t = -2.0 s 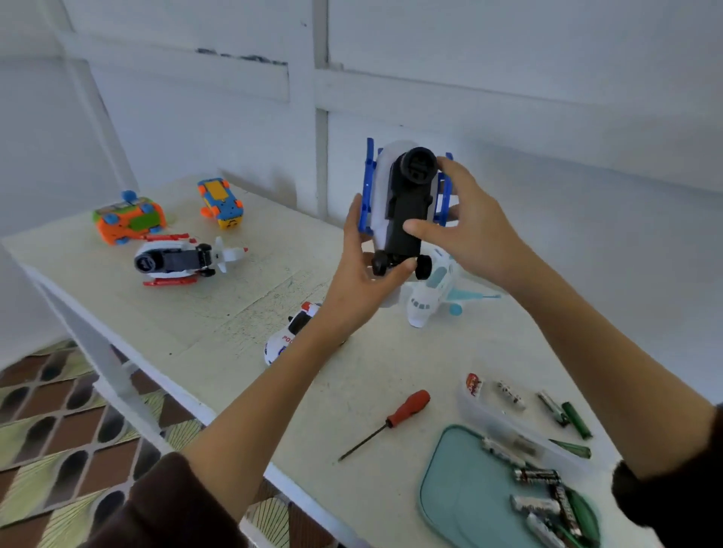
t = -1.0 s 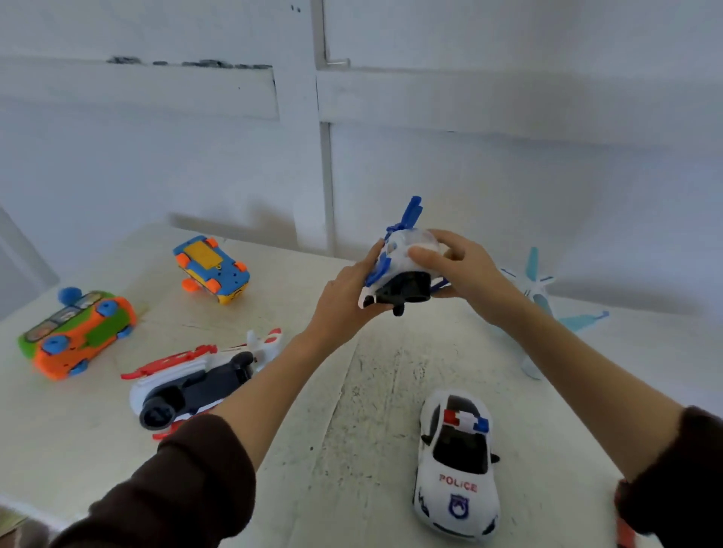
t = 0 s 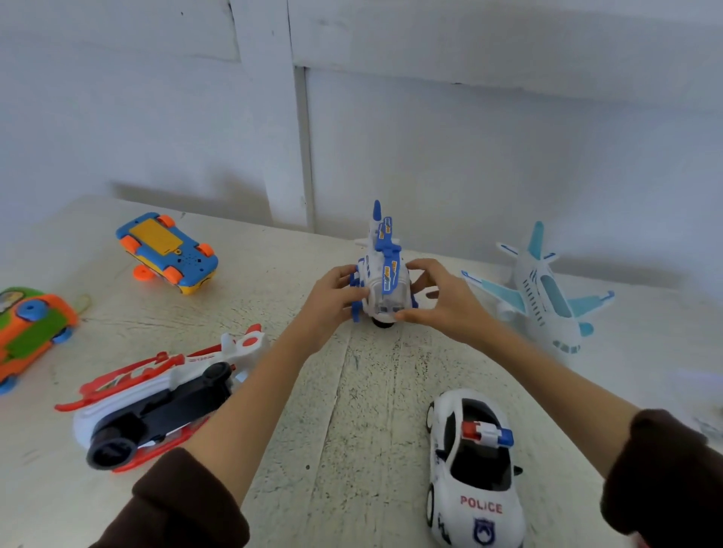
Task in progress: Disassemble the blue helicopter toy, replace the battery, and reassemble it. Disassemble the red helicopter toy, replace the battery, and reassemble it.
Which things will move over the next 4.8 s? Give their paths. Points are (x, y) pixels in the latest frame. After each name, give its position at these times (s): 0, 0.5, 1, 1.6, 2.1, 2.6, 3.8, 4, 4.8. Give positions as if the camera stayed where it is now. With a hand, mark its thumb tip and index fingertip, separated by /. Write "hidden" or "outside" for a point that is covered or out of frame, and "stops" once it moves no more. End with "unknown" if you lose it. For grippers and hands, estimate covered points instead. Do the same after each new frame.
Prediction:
blue and white toy helicopter: (384, 282) (378, 282) (362, 276) stops
red and white toy helicopter: (164, 403) (164, 403) (164, 403) (164, 403) (161, 405) (163, 395) (501, 263) (568, 292) (581, 368)
black battery cover: (175, 408) (175, 408) (175, 408) (175, 408) (175, 408) (175, 408) (522, 296) (591, 324) (613, 400)
left hand: (368, 294)/(364, 273) (384, 305)/(363, 262) (355, 293)/(342, 260) (306, 257)/(282, 220) (101, 391)/(86, 344) (113, 426)/(89, 381) (580, 360)/(524, 247) (651, 392)/(608, 284) (682, 455)/(629, 370)
right hand: (392, 313)/(404, 265) (389, 299)/(391, 255) (370, 290)/(376, 249) (351, 250)/(356, 224) (159, 429)/(111, 383) (149, 435)/(102, 390) (559, 260)/(527, 222) (674, 303)/(619, 255) (647, 542)/(604, 516)

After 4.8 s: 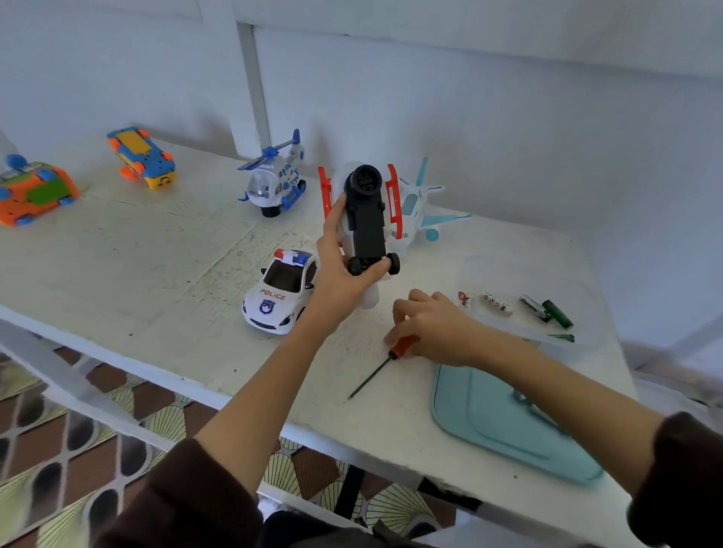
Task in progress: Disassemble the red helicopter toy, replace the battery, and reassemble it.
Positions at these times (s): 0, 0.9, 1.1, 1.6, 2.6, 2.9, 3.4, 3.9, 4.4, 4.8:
red-handled screwdriver: (392, 355) (437, 258) (433, 263) (429, 260) (415, 254) (415, 251) (427, 250) (418, 261) stops
right hand: (396, 348)/(376, 333) (435, 259)/(449, 265) (432, 262)/(449, 269) (435, 255)/(441, 262) (411, 244)/(402, 221) (420, 234)/(418, 239) (406, 233)/(416, 225) (408, 230)/(437, 260) (416, 242)/(417, 249) (417, 249)/(430, 256)

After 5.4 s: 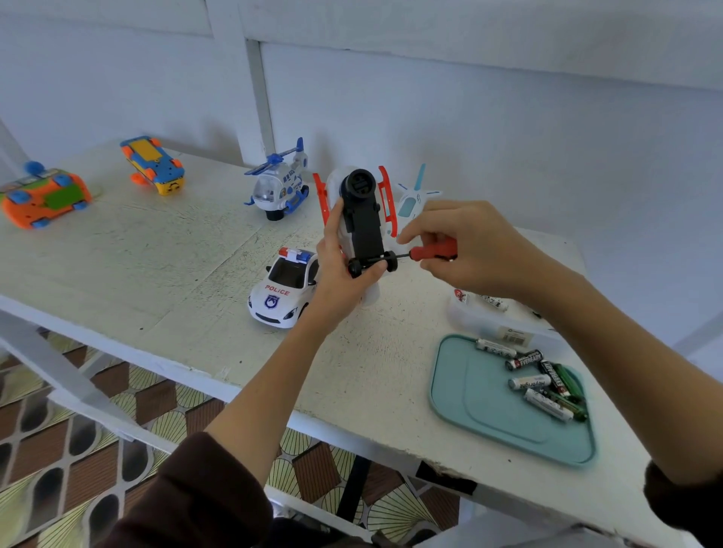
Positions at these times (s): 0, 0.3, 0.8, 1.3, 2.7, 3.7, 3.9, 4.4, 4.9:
red and white toy helicopter: (361, 221) (364, 221) (361, 219) (365, 219) (362, 219) (375, 217) (390, 217) (432, 202) (480, 196)
red-handled screwdriver: (416, 254) (422, 253) (439, 262) (434, 269) (436, 274) (437, 232) (452, 219) (493, 246) (532, 261)
black battery cover: (365, 233) (368, 234) (366, 231) (368, 230) (369, 220) (387, 193) (403, 186) (454, 175) (515, 171)
white AA battery: hidden hidden hidden hidden hidden (382, 230) (393, 232) (433, 217) (481, 208)
blue AA battery: hidden hidden hidden hidden (363, 240) (372, 232) (385, 231) (425, 215) (474, 205)
left hand: (387, 263)/(344, 198) (387, 264)/(346, 197) (381, 262)/(344, 196) (380, 264)/(350, 198) (381, 251)/(347, 198) (387, 248)/(370, 193) (402, 249)/(387, 193) (433, 239)/(434, 180) (477, 230)/(492, 169)
right hand: (414, 257)/(399, 244) (415, 235)/(439, 255) (442, 260)/(432, 262) (434, 269)/(435, 270) (437, 277)/(436, 276) (438, 233)/(439, 240) (454, 221)/(455, 227) (494, 245)/(494, 248) (534, 258)/(532, 259)

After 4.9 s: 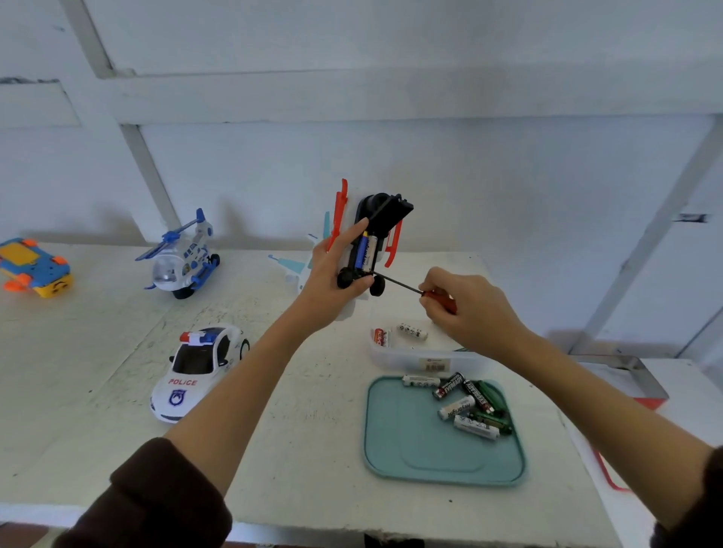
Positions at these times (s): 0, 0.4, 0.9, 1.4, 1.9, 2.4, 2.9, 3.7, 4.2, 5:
red and white toy helicopter: (365, 243) (381, 241) (387, 233) (393, 235) (398, 243) (402, 245) (404, 239) (404, 243) (405, 237) (402, 232)
red-handled screwdriver: (425, 294) (432, 294) (436, 298) (466, 249) (464, 244) (487, 260) (463, 247) (487, 273) (443, 280) (444, 286)
black battery cover: (389, 216) (407, 217) (407, 204) (423, 213) (432, 226) (435, 233) (433, 216) (436, 230) (439, 220) (430, 208)
white AA battery: (369, 253) (384, 252) (389, 244) (393, 248) (399, 257) (408, 288) (405, 317) stops
blue AA battery: (361, 252) (376, 250) (382, 242) (387, 243) (393, 251) (396, 252) (397, 246) (421, 316) (428, 340) (428, 340)
left hand: (372, 274)/(367, 218) (385, 273)/(384, 217) (394, 260)/(384, 207) (392, 262)/(400, 211) (395, 268)/(412, 219) (398, 269)/(414, 223) (404, 263)/(420, 216) (398, 267)/(416, 221) (402, 263)/(419, 214) (404, 255)/(406, 207)
right hand: (424, 291)/(424, 291) (433, 290)/(433, 292) (435, 298)/(439, 308) (463, 251)/(468, 239) (463, 242)/(464, 238) (488, 254)/(488, 256) (463, 246)/(468, 246) (488, 271)/(492, 272) (442, 276)/(446, 277) (442, 284)/(449, 293)

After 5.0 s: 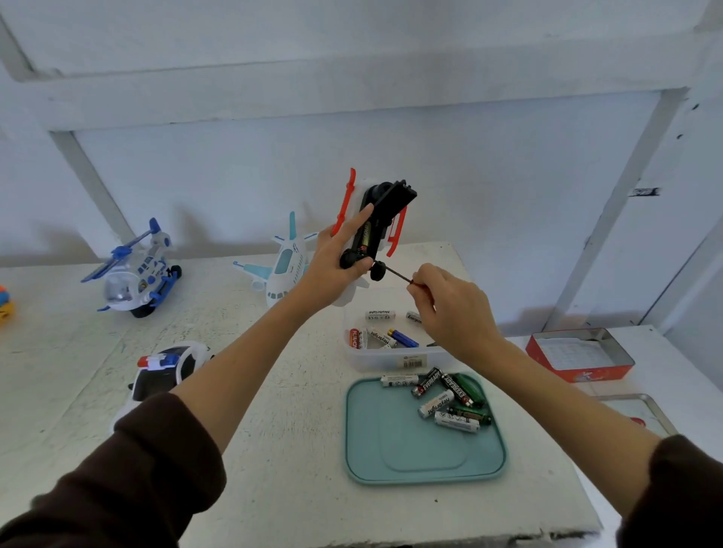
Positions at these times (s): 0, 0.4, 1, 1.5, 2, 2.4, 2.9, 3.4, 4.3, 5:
red and white toy helicopter: (367, 230) (370, 239) (381, 241) (395, 241) (388, 243) (390, 243) (304, 252) (230, 303) (263, 297) (265, 298)
red-handled screwdriver: (413, 284) (431, 246) (433, 245) (446, 249) (463, 270) (456, 276) (373, 324) (295, 426) stops
black battery cover: (393, 203) (400, 216) (412, 226) (426, 230) (418, 238) (422, 239) (321, 216) (232, 265) (263, 258) (265, 260)
gold and black AA battery: (364, 240) (365, 249) (375, 248) (389, 250) (388, 275) (428, 333) (428, 333) (428, 333) hidden hidden
black AA battery: (427, 382) (427, 382) (427, 382) (427, 382) (427, 382) (427, 382) (427, 382) (426, 382) (425, 383) (370, 338)
left hand: (372, 254)/(369, 204) (371, 266)/(377, 215) (373, 266)/(390, 218) (386, 265)/(406, 219) (379, 269)/(400, 225) (381, 270)/(404, 224) (307, 275)/(302, 225) (242, 334)/(214, 284) (274, 325)/(247, 278) (273, 330)/(247, 281)
right hand: (412, 281)/(420, 290) (427, 247)/(446, 249) (430, 243)/(448, 249) (443, 246)/(462, 253) (460, 264)/(482, 270) (453, 274)/(472, 278) (372, 327)/(383, 321) (306, 420)/(297, 417) (427, 397)/(408, 391) (372, 346)/(356, 334)

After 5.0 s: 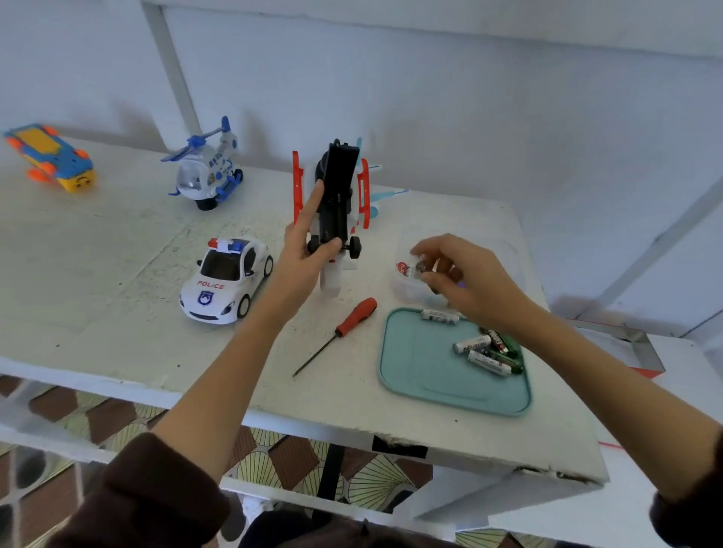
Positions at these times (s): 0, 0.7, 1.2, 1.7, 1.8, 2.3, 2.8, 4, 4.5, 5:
black battery cover: (340, 167) (340, 171) (350, 170) (348, 173) (347, 173) (355, 173) (350, 172) stops
black AA battery: (426, 266) (341, 208) (337, 219) stops
white AA battery: (441, 316) (441, 316) (441, 316) (441, 316) (441, 316) (441, 316) (441, 316) (440, 322) (399, 272) (350, 218)
left hand: (333, 238)/(319, 185) (333, 245)/(320, 183) (339, 247)/(327, 184) stops
right hand: (426, 273)/(414, 258) (349, 204)/(342, 195) (343, 211)/(345, 218) (341, 228)/(337, 222) (339, 228)/(340, 227) (338, 227)/(337, 215) (337, 223)/(336, 221) (436, 328)/(425, 320) (395, 265)/(391, 253) (354, 211)/(350, 189)

